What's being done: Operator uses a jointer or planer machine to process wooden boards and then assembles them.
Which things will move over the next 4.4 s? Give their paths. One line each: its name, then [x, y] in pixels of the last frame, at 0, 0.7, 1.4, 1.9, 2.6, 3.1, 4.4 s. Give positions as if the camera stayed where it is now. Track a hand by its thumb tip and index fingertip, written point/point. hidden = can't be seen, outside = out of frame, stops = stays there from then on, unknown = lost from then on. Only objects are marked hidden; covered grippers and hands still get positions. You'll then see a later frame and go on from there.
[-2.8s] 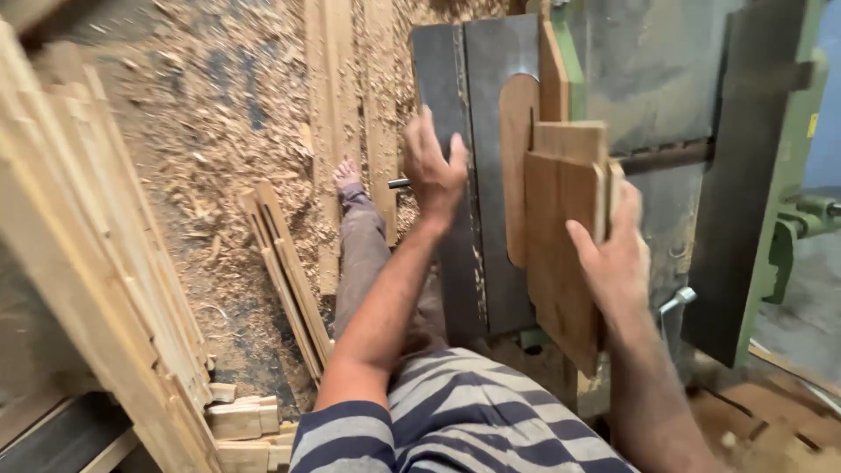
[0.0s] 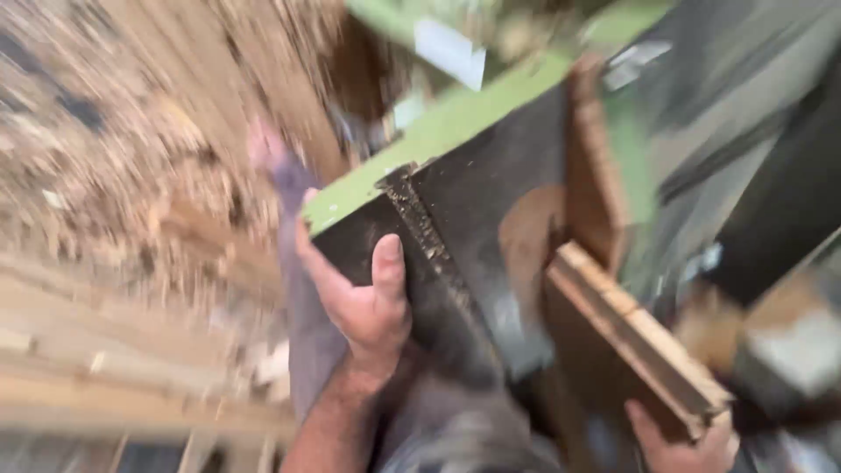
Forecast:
wide wooden board with tenon ends: hidden [522, 416] [478, 378] [478, 378] [478, 378] [478, 378] [542, 426]
green saw fence with wooden face: [607, 164] [607, 164] [585, 292] [529, 221] [548, 242] [567, 271] [645, 415]
left hand: [389, 241]/[309, 200] [510, 468]/[492, 424] [635, 432]/[660, 413] [572, 340]/[567, 326] [573, 336]/[569, 325] [578, 345]/[572, 334] [538, 466]/[505, 427]

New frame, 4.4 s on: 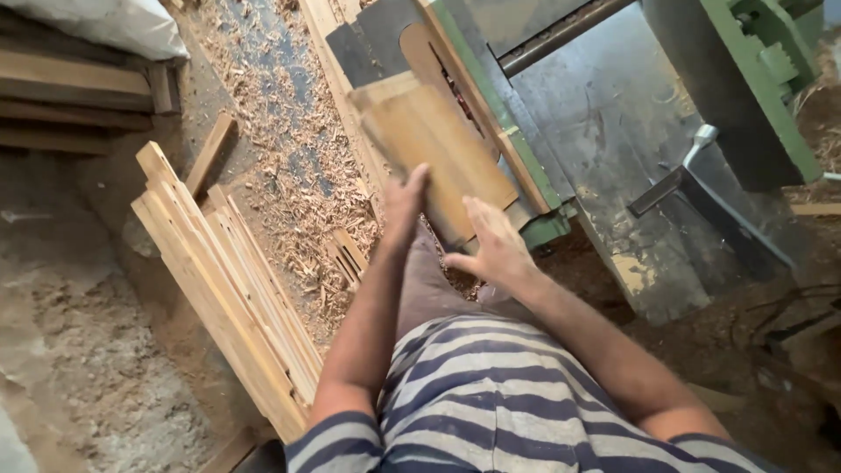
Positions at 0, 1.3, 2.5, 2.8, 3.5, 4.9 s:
wide wooden board with tenon ends: [436, 155] [471, 104] [444, 188] [434, 186] [434, 174] [434, 174]
left hand: [424, 171]/[417, 167] [505, 119]/[464, 115] [421, 201]/[418, 201] [407, 197]/[405, 196] [548, 213]/[560, 207] [573, 219]/[567, 211]
right hand: [450, 260]/[469, 200] [499, 169]/[513, 139] [512, 277]/[521, 266] [543, 254]/[554, 245] [543, 227]/[537, 241] [537, 251]/[540, 247]

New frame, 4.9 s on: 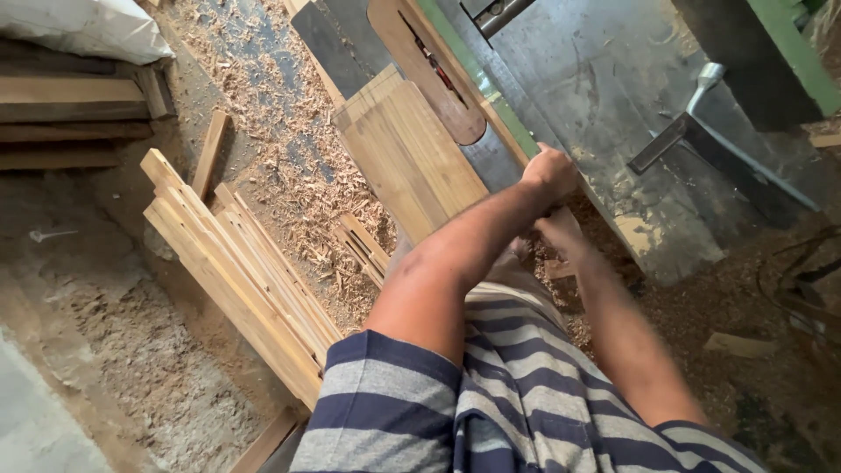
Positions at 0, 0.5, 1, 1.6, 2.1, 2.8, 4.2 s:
try square and metal socket wrench: [694, 125] [694, 125] [694, 125] [656, 164] [648, 170] [669, 185] outside
left hand: [564, 182]/[557, 174] [486, 191]/[491, 165] [414, 199]/[378, 194] [411, 198]/[377, 194] [414, 202]/[389, 204] [414, 202]/[389, 203] unknown
right hand: [529, 219]/[533, 215] [528, 222]/[533, 207] [697, 173]/[732, 136] [671, 193]/[684, 162] [662, 191]/[670, 174] [676, 233]/[698, 210] outside

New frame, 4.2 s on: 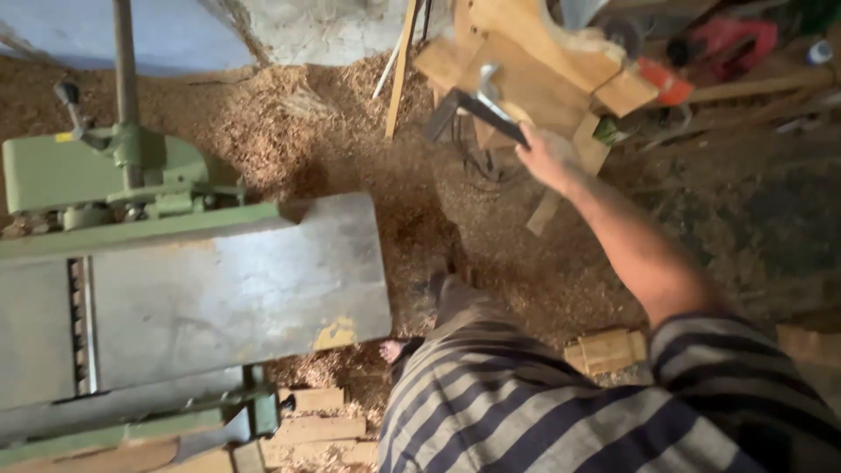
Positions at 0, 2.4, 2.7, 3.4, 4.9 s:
wide wooden board with tenon ends: hidden outside outside [189, 309] [38, 323]
try square and metal socket wrench: [476, 105] [501, 104] stops

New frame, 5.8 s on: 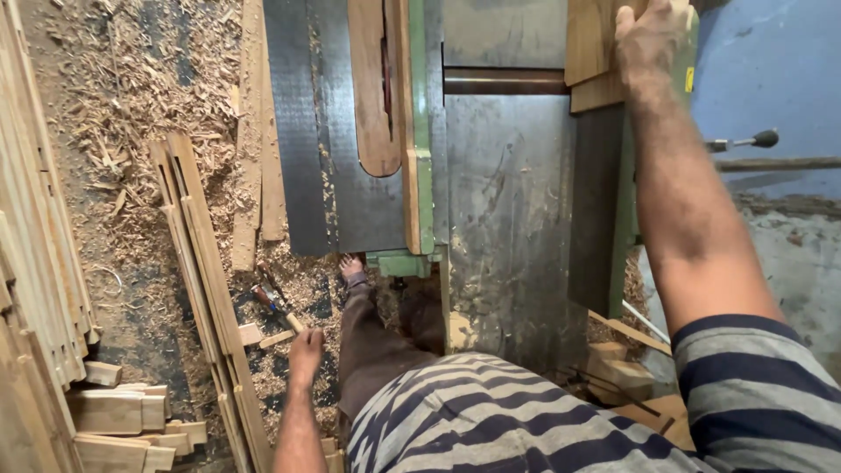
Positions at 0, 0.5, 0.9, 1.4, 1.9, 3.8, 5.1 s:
wide wooden board with tenon ends: [605, 46] [640, 41] [654, 377] [606, 322] [605, 214] hidden [601, 197]
left hand: [318, 327]/[320, 335] [428, 334]/[429, 316] [618, 384]/[639, 369] [561, 339]/[549, 324] [318, 296]/[324, 300] [278, 204]/[301, 216] [289, 197]/[302, 219]
right hand: [625, 12]/outside [677, 79]/[712, 18] [682, 396]/[666, 349] [612, 366]/[633, 360] [606, 246]/[649, 211] unknown

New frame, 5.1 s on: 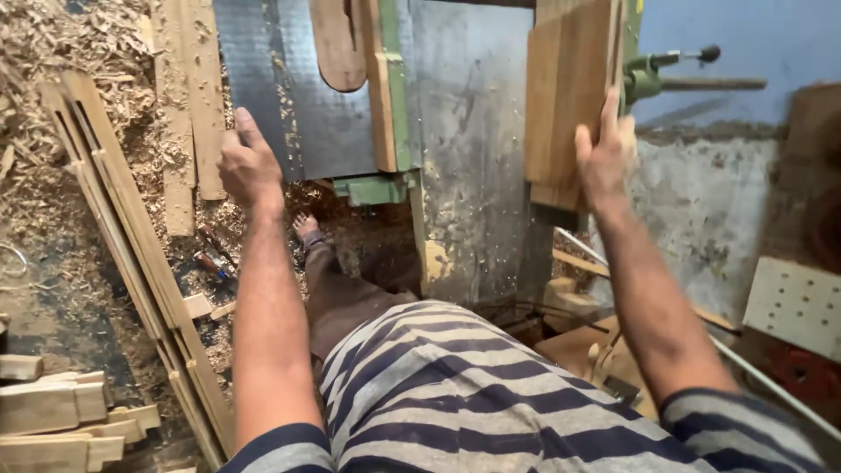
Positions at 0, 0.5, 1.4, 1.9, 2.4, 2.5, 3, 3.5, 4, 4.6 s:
wide wooden board with tenon ends: [574, 102] [571, 61] outside outside [566, 195] [561, 238] [569, 100] [568, 57] outside outside
left hand: [237, 112]/[253, 143] [236, 113]/[256, 142] [239, 112]/[252, 138] [235, 115]/[253, 143] [234, 108]/[252, 133] [235, 108]/[255, 136] [233, 113]/[255, 142] [231, 111]/[250, 137] [230, 112]/[252, 141] [231, 112]/[240, 133]
right hand: [579, 133]/[614, 90] [579, 89]/[618, 36] outside outside [580, 230]/[608, 201] [572, 268]/[597, 243] [577, 140]/[611, 98] [581, 82]/[617, 29] [586, 6]/outside outside

